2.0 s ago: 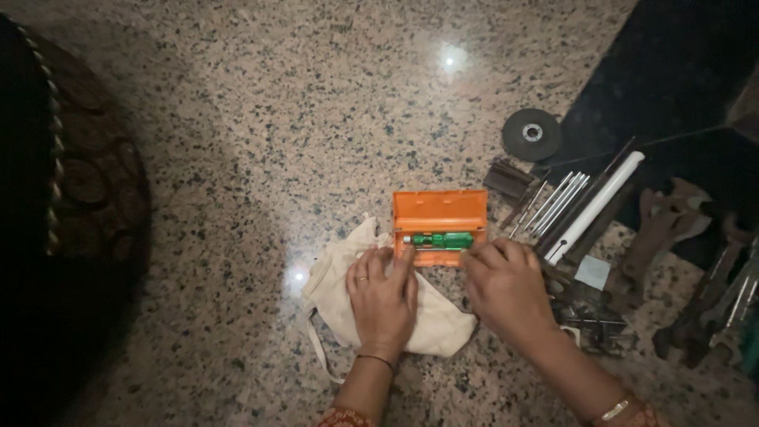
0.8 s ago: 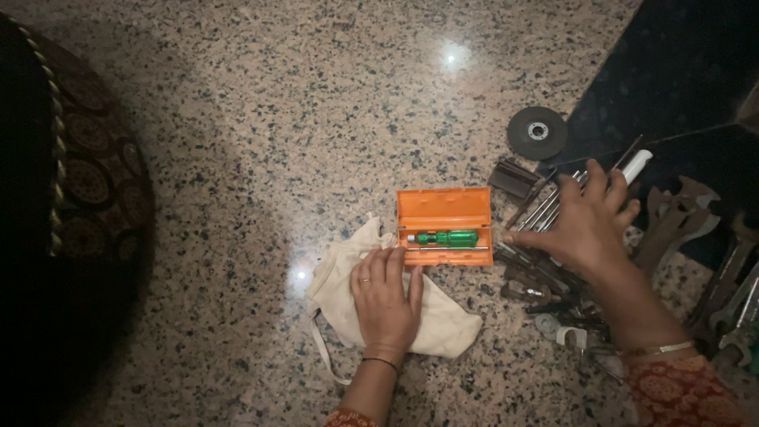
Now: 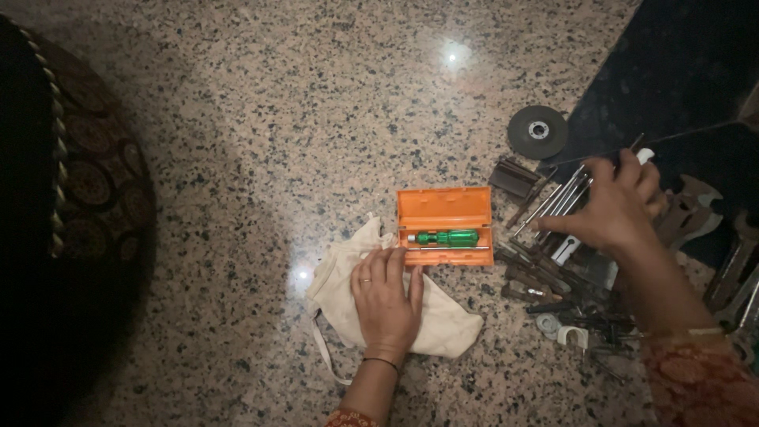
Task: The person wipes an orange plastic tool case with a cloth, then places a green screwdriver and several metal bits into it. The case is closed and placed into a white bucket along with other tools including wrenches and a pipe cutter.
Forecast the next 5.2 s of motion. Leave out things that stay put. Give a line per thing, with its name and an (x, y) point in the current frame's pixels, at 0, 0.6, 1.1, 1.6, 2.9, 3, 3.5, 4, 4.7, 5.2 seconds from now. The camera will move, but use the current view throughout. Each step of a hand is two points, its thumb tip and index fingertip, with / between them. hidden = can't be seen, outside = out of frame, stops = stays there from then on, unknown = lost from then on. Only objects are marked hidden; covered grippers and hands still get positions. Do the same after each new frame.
metal screwdriver bit: (557, 197) (531, 232) (449, 252) stops
metal screwdriver bit: (569, 206) (569, 206) (569, 206) (569, 206) (569, 206) (569, 206) (569, 206) (575, 202) (557, 217) (450, 259)
left hand: (419, 268)/(400, 247) (420, 272)/(403, 251) (415, 281)/(412, 255) (419, 281)/(419, 259) (424, 278)/(406, 243) (425, 278)/(404, 245) (424, 277)/(405, 247) (424, 279)/(406, 247) (423, 279)/(404, 249) (420, 280)/(401, 254)
right hand: (535, 229)/(589, 166) (565, 226)/(568, 225) (485, 258)/(487, 250) (485, 278)/(478, 261) (539, 232)/(582, 195) (541, 230)/(594, 180) (536, 238)/(589, 173) (548, 225)/(606, 174) (590, 218)/(599, 218) (488, 262)/(492, 258)

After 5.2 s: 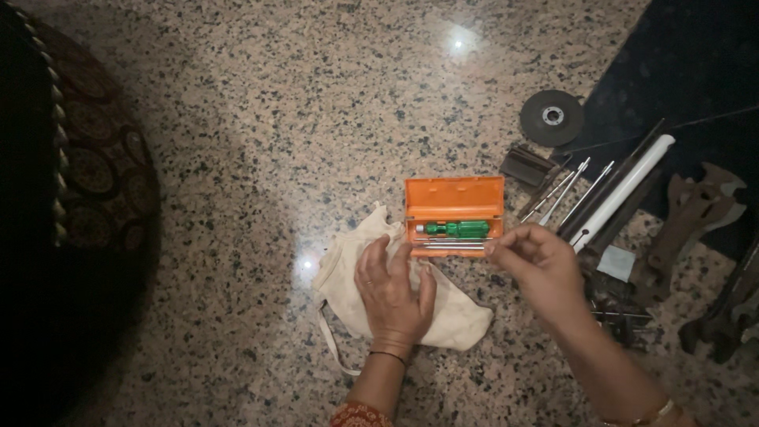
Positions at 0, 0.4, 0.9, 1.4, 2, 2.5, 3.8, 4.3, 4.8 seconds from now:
metal screwdriver bit: (566, 191) (566, 191) (566, 191) (566, 191) (566, 191) (566, 191) (565, 175) (453, 173) (450, 180)
left hand: (425, 268)/(406, 242) (427, 270)/(421, 245) (429, 273)/(426, 249) (430, 274)/(429, 252) (431, 273)/(429, 250) (434, 273)/(430, 246) (431, 266)/(410, 227) (435, 226)/(412, 187) (435, 219)/(419, 188)
right hand: (495, 250)/(499, 246) (489, 252)/(491, 243) (516, 268)/(503, 246) (504, 286)/(484, 254) (500, 278)/(480, 255) (489, 278)/(485, 248) (585, 182)/(589, 172) (495, 177)/(496, 171) (484, 180)/(488, 174)

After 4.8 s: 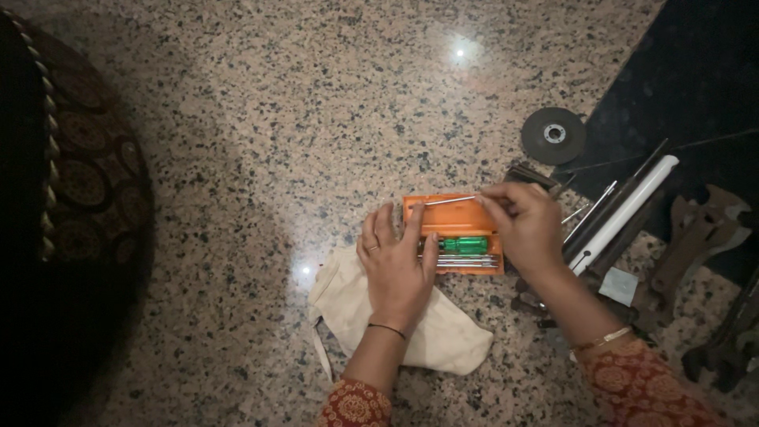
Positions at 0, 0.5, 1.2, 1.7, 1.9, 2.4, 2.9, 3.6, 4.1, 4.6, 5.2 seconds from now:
metal screwdriver bit: (593, 210) (593, 210) (593, 210) (593, 210) (593, 210) (584, 213) (583, 204) (580, 209) (583, 220) (603, 204) (452, 198)
left hand: (434, 237)/(418, 205) (439, 235)/(419, 202) (446, 234)/(418, 200) (397, 229)/(372, 203) (394, 231)/(366, 204) (403, 232)/(376, 207) (407, 233)/(381, 210) (410, 233)/(384, 209) (412, 233)/(384, 210) (421, 233)/(391, 208) (447, 239)/(414, 204)
right hand: (483, 198)/(487, 192) (482, 204)/(483, 198) (488, 221)/(477, 204) (573, 213)/(592, 190) (573, 224)/(614, 183) (552, 247)/(613, 190) (559, 251)/(613, 197) (557, 247)/(599, 171) (562, 245)/(610, 182) (607, 197)/(623, 200) (484, 200)/(490, 197)

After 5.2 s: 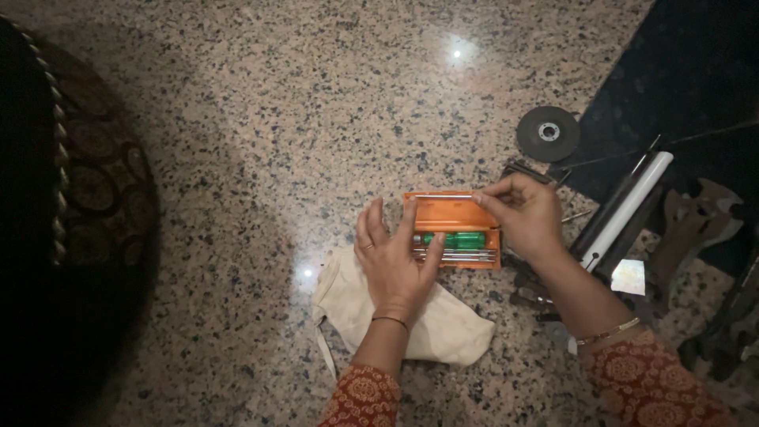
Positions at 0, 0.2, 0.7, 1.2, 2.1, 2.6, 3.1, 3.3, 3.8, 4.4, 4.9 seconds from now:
orange plastic tool case: (453, 230) (453, 230) (453, 230) (453, 230) (453, 230) (453, 230) (444, 224) (446, 220) (445, 222) (441, 231) (441, 240)
white cloth: (406, 313) (406, 313) (406, 313) (406, 313) (406, 313) (406, 313) (406, 313) (406, 313) (380, 345) stops
left hand: (443, 237)/(411, 202) (444, 235)/(414, 200) (444, 233)/(415, 201) (443, 231)/(413, 200) (438, 226)/(413, 195) (434, 226)/(412, 192) (431, 220)/(407, 190) (411, 219)/(390, 184) (385, 268)/(365, 238) (391, 230)/(396, 186) (396, 273)/(412, 244)
right hand: (479, 198)/(485, 195) (482, 202)/(485, 197) (488, 210)/(484, 195) (475, 225)/(474, 207) (479, 232)/(477, 200) (482, 233)/(482, 193) (482, 233)/(473, 191) (485, 230)/(480, 186) (487, 197)/(467, 175) (487, 220)/(473, 194) (476, 273)/(477, 244)

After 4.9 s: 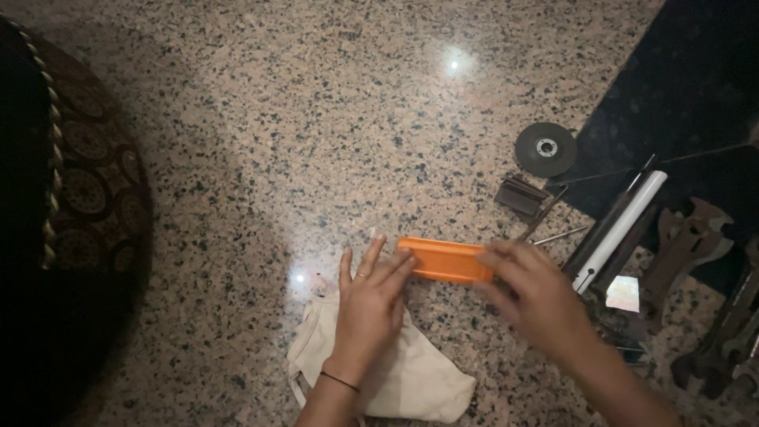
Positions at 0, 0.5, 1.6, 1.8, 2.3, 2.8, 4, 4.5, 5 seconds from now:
orange plastic tool case: (446, 260) (445, 258) (428, 279) (417, 279) (317, 269) (351, 266) (728, 383) (617, 215) (610, 193)
white cloth: (382, 368) (382, 368) (382, 368) (382, 368) (363, 348) (368, 317) outside outside outside
left hand: (397, 288)/(414, 258) (414, 290)/(419, 253) (418, 268)/(412, 250) (410, 266)/(404, 247) (273, 246)/(313, 229) (317, 270)/(391, 238) (694, 318)/(678, 298) (602, 206)/(592, 166) (588, 194)/(577, 162)
right hand: (479, 290)/(481, 260) (471, 285)/(469, 254) (462, 289)/(443, 284) (457, 293)/(441, 281) (379, 351)/(380, 325) (372, 331)/(357, 283) outside/(717, 339) outside outside

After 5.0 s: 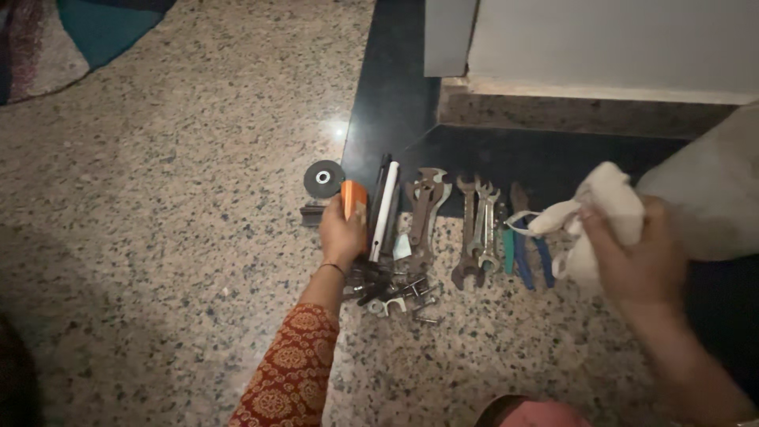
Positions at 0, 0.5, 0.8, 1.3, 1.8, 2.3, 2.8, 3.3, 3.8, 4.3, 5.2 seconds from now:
orange plastic tool case: (355, 205) (341, 217) stops
white cloth: (599, 219) (687, 195) (727, 191) (456, 257) (182, 405) (334, 273) (232, 285) (297, 281) hidden hidden hidden
white plastic bucket: (709, 187) (709, 187) outside (502, 237) (208, 333) (179, 342) (180, 355) (179, 356) (191, 350) (199, 360) (207, 370)
left hand: (356, 210)/(342, 193) (488, 205)/(470, 172) (543, 217)/(526, 180) (360, 219)/(372, 208) (182, 346)/(182, 291) (178, 315)/(178, 268) (176, 312)/(183, 269) (210, 310)/(219, 267) (186, 321)/(199, 273) (181, 338)/(193, 282) (203, 341)/(220, 282)
right hand: (588, 216)/(621, 211) (684, 227)/(720, 191) (717, 221)/outside (488, 295)/(477, 227) (219, 418)/(197, 378) (334, 288)/(378, 247) (209, 303)/(207, 278) (261, 329)/(249, 312) (220, 338)/(217, 307) (203, 377)/(210, 351) (198, 342)/(212, 315)

